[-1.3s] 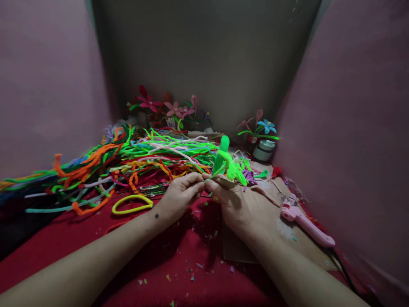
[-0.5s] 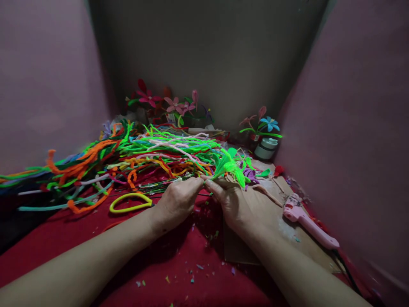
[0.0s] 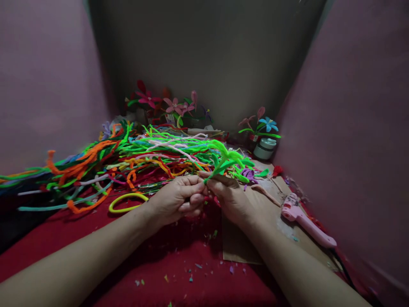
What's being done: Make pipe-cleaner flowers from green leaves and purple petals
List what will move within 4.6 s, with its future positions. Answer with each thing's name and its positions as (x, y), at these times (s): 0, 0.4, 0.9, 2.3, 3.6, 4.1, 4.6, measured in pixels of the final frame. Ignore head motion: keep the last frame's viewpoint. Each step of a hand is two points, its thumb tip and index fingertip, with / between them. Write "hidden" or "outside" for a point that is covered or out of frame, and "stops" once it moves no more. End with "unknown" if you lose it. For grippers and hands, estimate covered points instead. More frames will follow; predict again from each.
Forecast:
left hand: (207, 185)/(203, 194) (209, 186)/(209, 195) (205, 190)/(206, 187) (207, 185)/(206, 193) (207, 186)/(212, 188) (205, 189)/(206, 192) (208, 183)/(206, 191)
right hand: (209, 182)/(206, 186) (211, 179)/(210, 190) (207, 180)/(211, 197) (209, 185)/(208, 186) (208, 185)/(204, 186) (209, 182)/(207, 188) (210, 182)/(203, 179)

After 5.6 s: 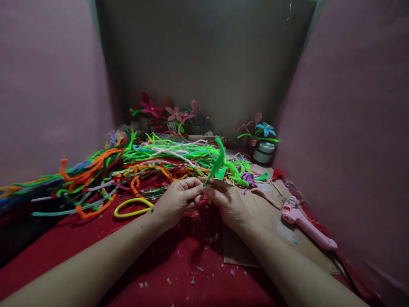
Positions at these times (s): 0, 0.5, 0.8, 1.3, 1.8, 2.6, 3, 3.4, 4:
green pipe-cleaner flower with leaf and stem: (219, 165) (216, 168) (219, 168) (219, 166) (222, 170) (222, 171) (224, 173) (218, 165) (217, 166)
left hand: (206, 186)/(201, 194) (207, 190)/(209, 195) (210, 193)/(210, 197) (208, 188)/(204, 197) (208, 189)/(207, 202) (207, 194)/(206, 197) (208, 194)/(206, 203) (207, 189)/(204, 198) (203, 194)/(206, 197)

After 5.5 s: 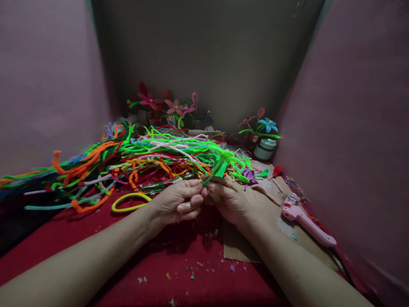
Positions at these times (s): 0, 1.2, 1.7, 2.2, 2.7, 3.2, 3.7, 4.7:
left hand: (205, 186)/(204, 195) (207, 190)/(206, 195) (206, 183)/(202, 194) (206, 188)/(207, 194) (207, 187)/(204, 184) (198, 188)/(205, 188) (206, 182)/(201, 192) (208, 185)/(206, 195)

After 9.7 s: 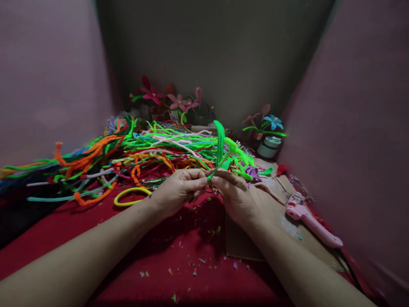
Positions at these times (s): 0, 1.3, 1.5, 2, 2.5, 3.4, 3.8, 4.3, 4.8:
green pipe-cleaner flower with leaf and stem: (221, 154) (212, 166) (214, 168) (212, 166) (220, 164) (221, 164) (205, 162) stops
left hand: (210, 179)/(202, 189) (210, 186)/(206, 193) (210, 185)/(203, 196) (209, 186)/(206, 199) (206, 182)/(203, 184) (202, 181)/(200, 176) (214, 187)/(207, 192) (211, 192)/(206, 200) (212, 190)/(204, 192)
right hand: (214, 180)/(213, 176) (196, 193)/(197, 201) (196, 196)/(196, 203) (199, 203)/(195, 207) (205, 191)/(203, 193) (205, 189)/(202, 191) (195, 198)/(205, 209) (199, 205)/(193, 214) (195, 198)/(197, 211)

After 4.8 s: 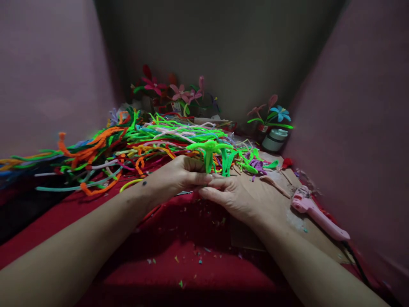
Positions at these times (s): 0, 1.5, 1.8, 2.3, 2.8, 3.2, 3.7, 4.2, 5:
green pipe-cleaner flower with leaf and stem: (209, 154) (234, 156) (229, 150) (234, 153) (236, 153) (229, 145) (227, 149) (232, 149) (236, 154)
left hand: (217, 180)/(209, 183) (211, 175)/(212, 180) (215, 175)/(210, 175) (216, 178)/(212, 183) (218, 175)/(214, 181) (216, 172)/(209, 176) (214, 176)/(214, 175) (213, 175)/(213, 180) (215, 178)/(215, 183)
right hand: (201, 189)/(202, 202) (214, 172)/(211, 182) (215, 173)/(212, 177) (218, 172)/(217, 175) (218, 169)/(218, 171) (217, 171)/(214, 172) (218, 172)/(216, 174) (218, 170)/(219, 174) (218, 169)/(216, 172)

